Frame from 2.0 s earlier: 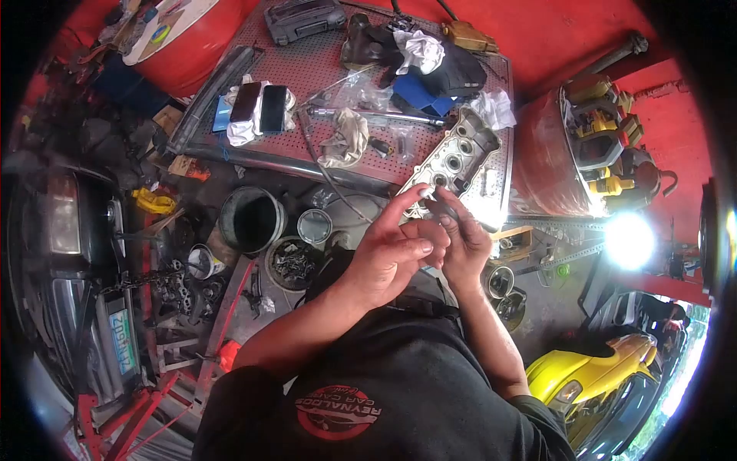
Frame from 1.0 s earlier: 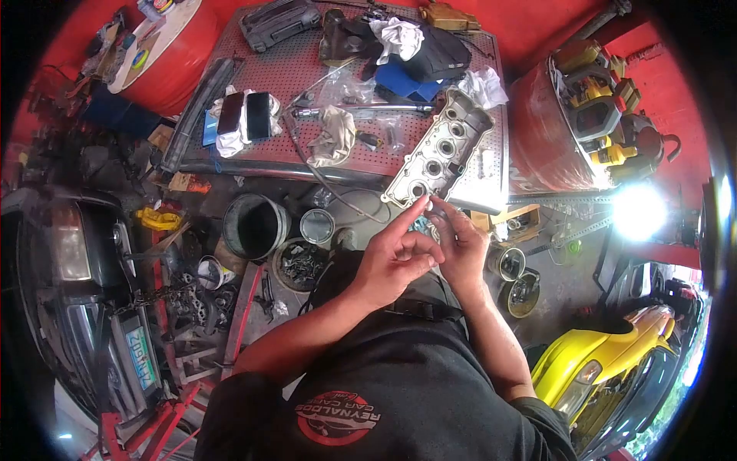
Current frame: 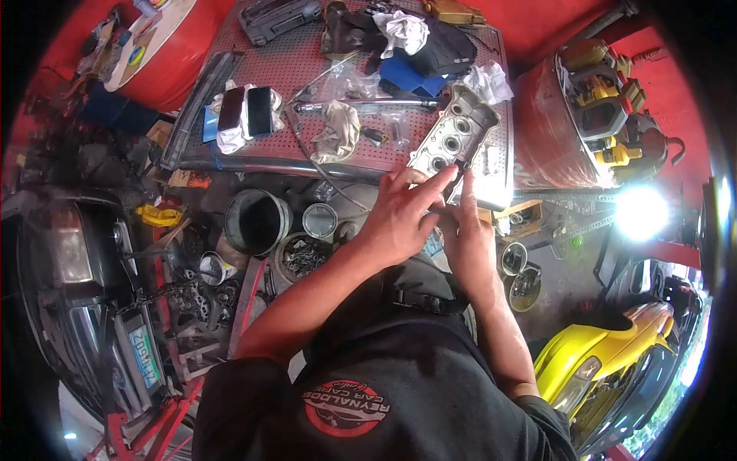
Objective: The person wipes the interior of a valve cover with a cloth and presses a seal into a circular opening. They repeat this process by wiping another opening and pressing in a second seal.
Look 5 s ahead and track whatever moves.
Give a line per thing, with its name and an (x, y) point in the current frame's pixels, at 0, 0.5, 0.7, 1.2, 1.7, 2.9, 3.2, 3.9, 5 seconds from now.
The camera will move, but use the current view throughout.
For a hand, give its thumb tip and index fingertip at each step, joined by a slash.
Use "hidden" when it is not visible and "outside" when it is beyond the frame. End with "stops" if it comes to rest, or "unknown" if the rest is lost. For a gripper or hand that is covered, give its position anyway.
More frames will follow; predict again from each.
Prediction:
black rubber ring seal: (444, 207) (465, 201) (461, 201) (459, 202) (462, 205) (443, 206) (463, 232) (518, 266) (503, 264)
left hand: (431, 216)/(449, 166) (439, 215)/(407, 145) (441, 233)/(444, 182) (441, 240)/(445, 191) (450, 248)/(448, 192) (435, 195)/(457, 157) (444, 199)/(459, 152) (516, 268)/(520, 249) (498, 249)/(506, 242)
right hand: (442, 220)/(471, 172) (467, 211)/(470, 197) (463, 211)/(466, 198) (461, 212)/(464, 201) (465, 214)/(467, 201) (437, 216)/(448, 200) (459, 241)/(464, 233) (513, 274)/(521, 268) (497, 268)/(505, 268)

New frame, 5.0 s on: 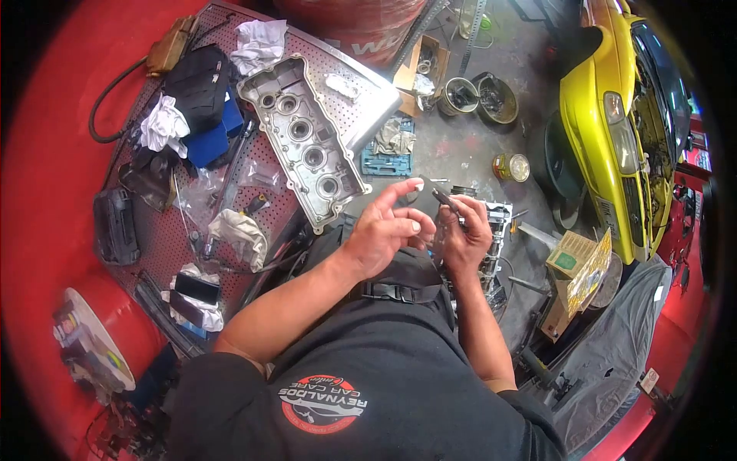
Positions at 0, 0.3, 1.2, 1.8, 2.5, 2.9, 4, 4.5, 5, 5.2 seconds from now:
black rubber ring seal: (443, 199) (439, 197) (430, 201) (443, 190) (442, 191) (439, 190) (440, 199) (438, 202) (428, 198) (419, 196)
left hand: (415, 227)/(421, 186) (414, 221)/(424, 187) (416, 202)/(437, 161) (412, 199)/(381, 128) (409, 224)/(418, 186) (411, 229)/(420, 189) (423, 244)/(420, 194) (428, 250)/(419, 198) (427, 247)/(432, 208) (392, 203)/(393, 160)
right hand: (442, 209)/(448, 201) (439, 209)/(446, 200) (428, 204)/(432, 197) (440, 202)/(444, 190) (441, 199)/(446, 189) (440, 199)/(446, 190) (443, 207)/(446, 195) (440, 210)/(443, 198) (437, 210)/(440, 198) (429, 207)/(432, 196)

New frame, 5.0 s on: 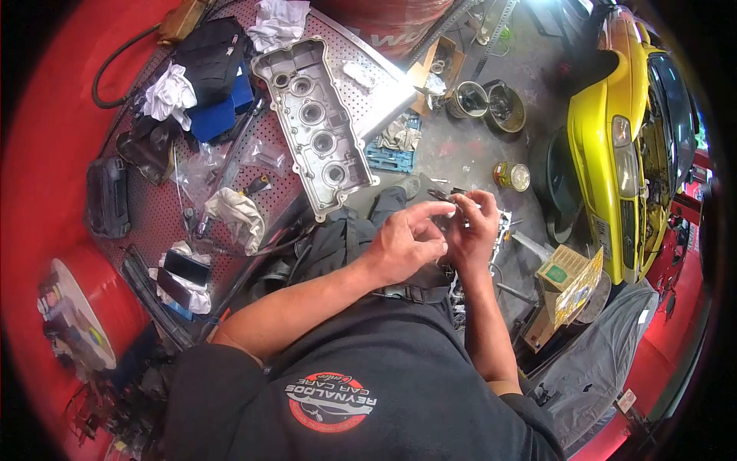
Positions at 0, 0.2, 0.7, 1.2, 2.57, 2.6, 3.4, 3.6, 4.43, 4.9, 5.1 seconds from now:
black rubber ring seal: (442, 197) (434, 193) (427, 189) (469, 164) (431, 191) (430, 191) (413, 190) (412, 189) (416, 187) (403, 193) (407, 193)
left hand: (441, 246)/(448, 207) (411, 197)/(418, 154) (417, 191)/(436, 149) (453, 210)/(414, 164) (394, 232)/(402, 182) (393, 233)/(402, 183) (370, 243)/(385, 184) (375, 246)/(385, 183) (414, 247)/(401, 183) (394, 203)/(397, 151) (396, 200)/(404, 149)
right hand: (450, 210)/(455, 198) (443, 206)/(448, 195) (424, 201)/(431, 193) (467, 181)/(474, 174) (436, 203)/(437, 190) (436, 203)/(435, 190) (418, 202)/(416, 188) stops

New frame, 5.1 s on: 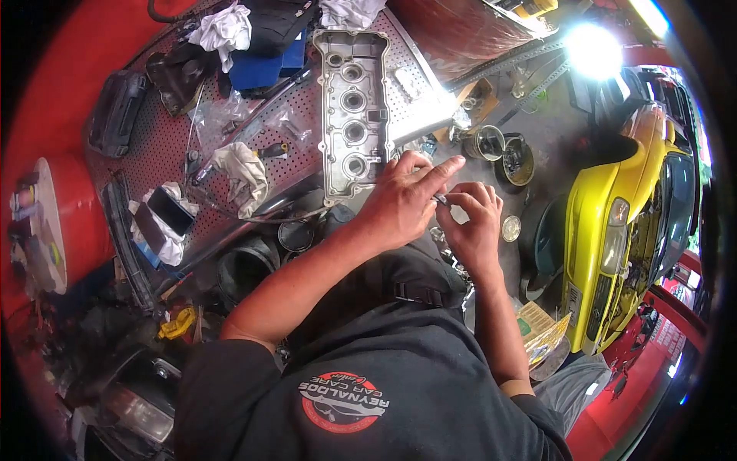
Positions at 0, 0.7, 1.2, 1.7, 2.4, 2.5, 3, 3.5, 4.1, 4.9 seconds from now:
black rubber ring seal: (441, 199) (459, 199) (453, 199) (451, 200) (452, 197) (459, 203) (454, 187) (450, 183) (483, 189) (460, 184)
left hand: (429, 203)/(458, 158) (427, 204)/(401, 136) (434, 229)/(437, 184) (450, 262)/(456, 197) (438, 240)/(440, 186) (441, 247)/(449, 189) (317, 182)/(308, 137) (314, 188)/(312, 150) (420, 147)/(400, 109) (416, 104)/(424, 86)
right hand: (443, 208)/(446, 200) (456, 210)/(461, 198) (450, 211)/(457, 199) (452, 213)/(458, 202) (451, 207)/(457, 200) (453, 208)/(459, 201) (455, 196)/(452, 190) (452, 190)/(450, 186) (487, 194)/(482, 192) (465, 188)/(458, 188)

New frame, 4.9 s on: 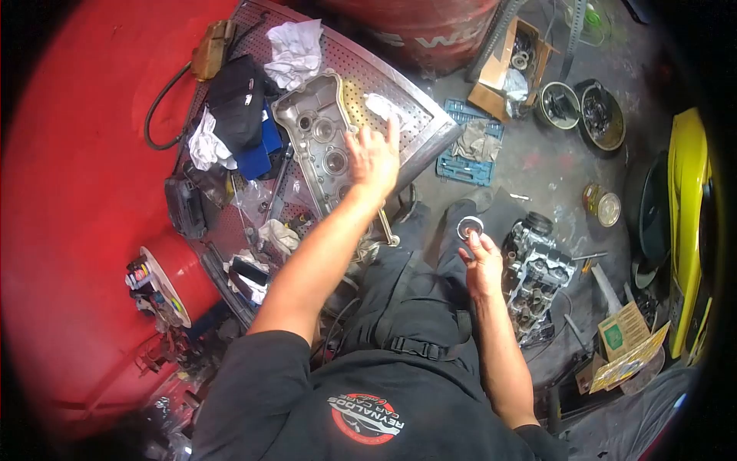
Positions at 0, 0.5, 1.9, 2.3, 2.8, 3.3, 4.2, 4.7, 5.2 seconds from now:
black rubber ring seal: (470, 228) (500, 231) (354, 229) (357, 233) (348, 230) (349, 231) (358, 227) stops
silver metal valve cover: (332, 159) (332, 159) (332, 159) (332, 159) (340, 171) (341, 171) (348, 165) stops
left hand: (387, 146)/(389, 117) (376, 141)/(373, 107) (327, 239)/(292, 226) (349, 235)/(308, 229) (346, 234)/(306, 231) (345, 232)/(305, 230) (349, 226)/(308, 229) (350, 224)/(312, 226) (352, 223)/(317, 226)
right hand: (474, 235)/(470, 231) (501, 237)/(497, 232) (357, 232)/(360, 227) (358, 230)/(361, 221) (356, 223)/(353, 211) (358, 231)/(350, 215) (366, 222)/(397, 192) (367, 220)/(393, 190) (365, 221)/(387, 192)

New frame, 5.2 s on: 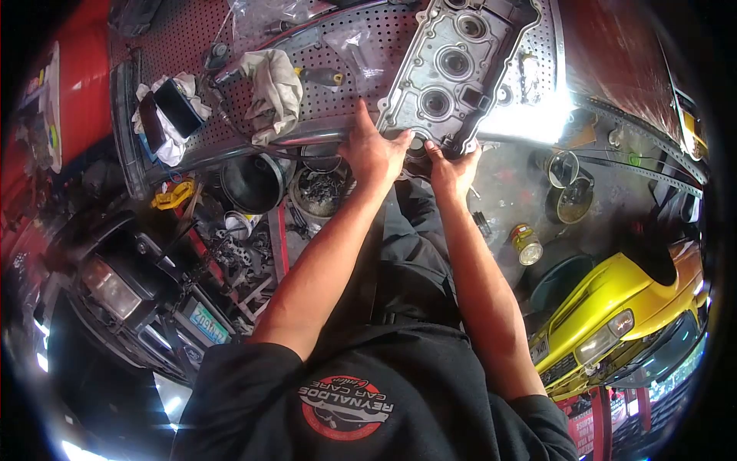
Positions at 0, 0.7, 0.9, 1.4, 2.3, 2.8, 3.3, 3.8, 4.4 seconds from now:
left hand: (412, 136)/(355, 103) (416, 157)/(365, 102) (415, 156)/(366, 101) (415, 156)/(368, 100) (417, 134)/(369, 80) (419, 136)/(377, 76) (416, 135)/(379, 76) (406, 148)/(375, 84) (407, 149)/(376, 89)
right hand: (427, 143)/(469, 135) (430, 150)/(459, 134) (428, 150)/(458, 133) (429, 148)/(463, 134) (429, 146)/(462, 135) (430, 143)/(464, 136) (429, 142)/(459, 136) (418, 159)/(463, 138) (418, 159)/(466, 140)

